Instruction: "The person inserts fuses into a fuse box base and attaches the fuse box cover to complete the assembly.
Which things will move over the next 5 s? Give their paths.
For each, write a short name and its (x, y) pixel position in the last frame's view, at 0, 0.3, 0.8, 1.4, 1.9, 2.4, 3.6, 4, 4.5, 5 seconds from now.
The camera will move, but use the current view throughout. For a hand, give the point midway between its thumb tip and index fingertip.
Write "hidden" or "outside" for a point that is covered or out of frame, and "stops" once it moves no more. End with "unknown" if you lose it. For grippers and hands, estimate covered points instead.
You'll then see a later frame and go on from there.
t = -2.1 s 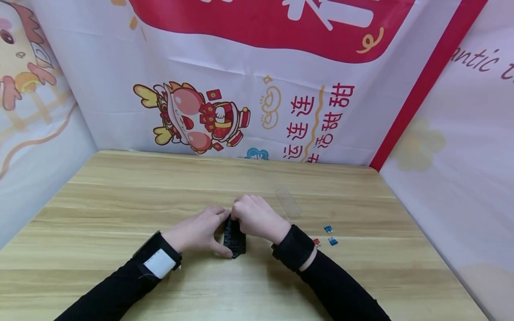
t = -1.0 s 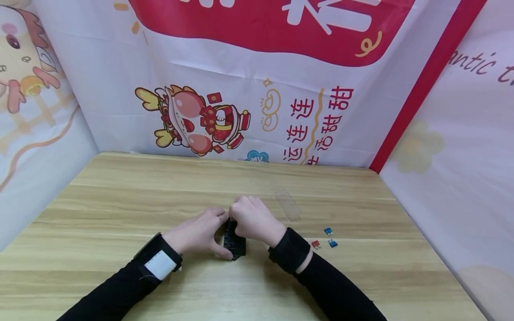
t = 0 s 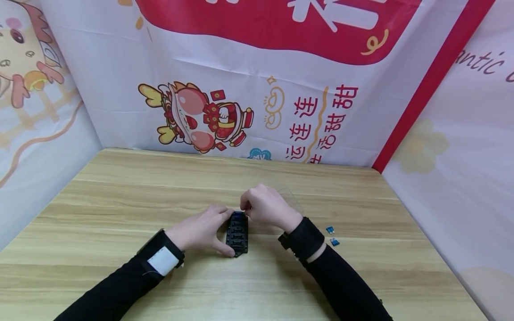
right hand: (241, 210) (243, 208) (247, 200) (251, 197) (271, 188) (295, 193) (325, 217) (326, 221) (325, 225) (325, 227)

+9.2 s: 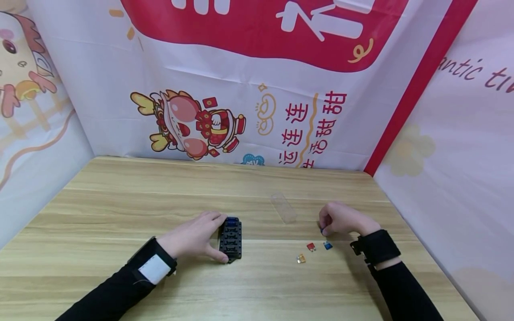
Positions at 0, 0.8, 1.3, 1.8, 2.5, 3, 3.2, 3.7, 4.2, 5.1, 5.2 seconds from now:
blue blade fuse: (322, 231) (322, 231) (322, 228) (321, 225) (318, 220) (314, 216) (313, 214) (306, 211) (301, 211) (275, 216) (270, 217)
right hand: (320, 230) (319, 230) (318, 227) (318, 224) (314, 222) (310, 216) (308, 214) (302, 212) (296, 212) (272, 218) (267, 219)

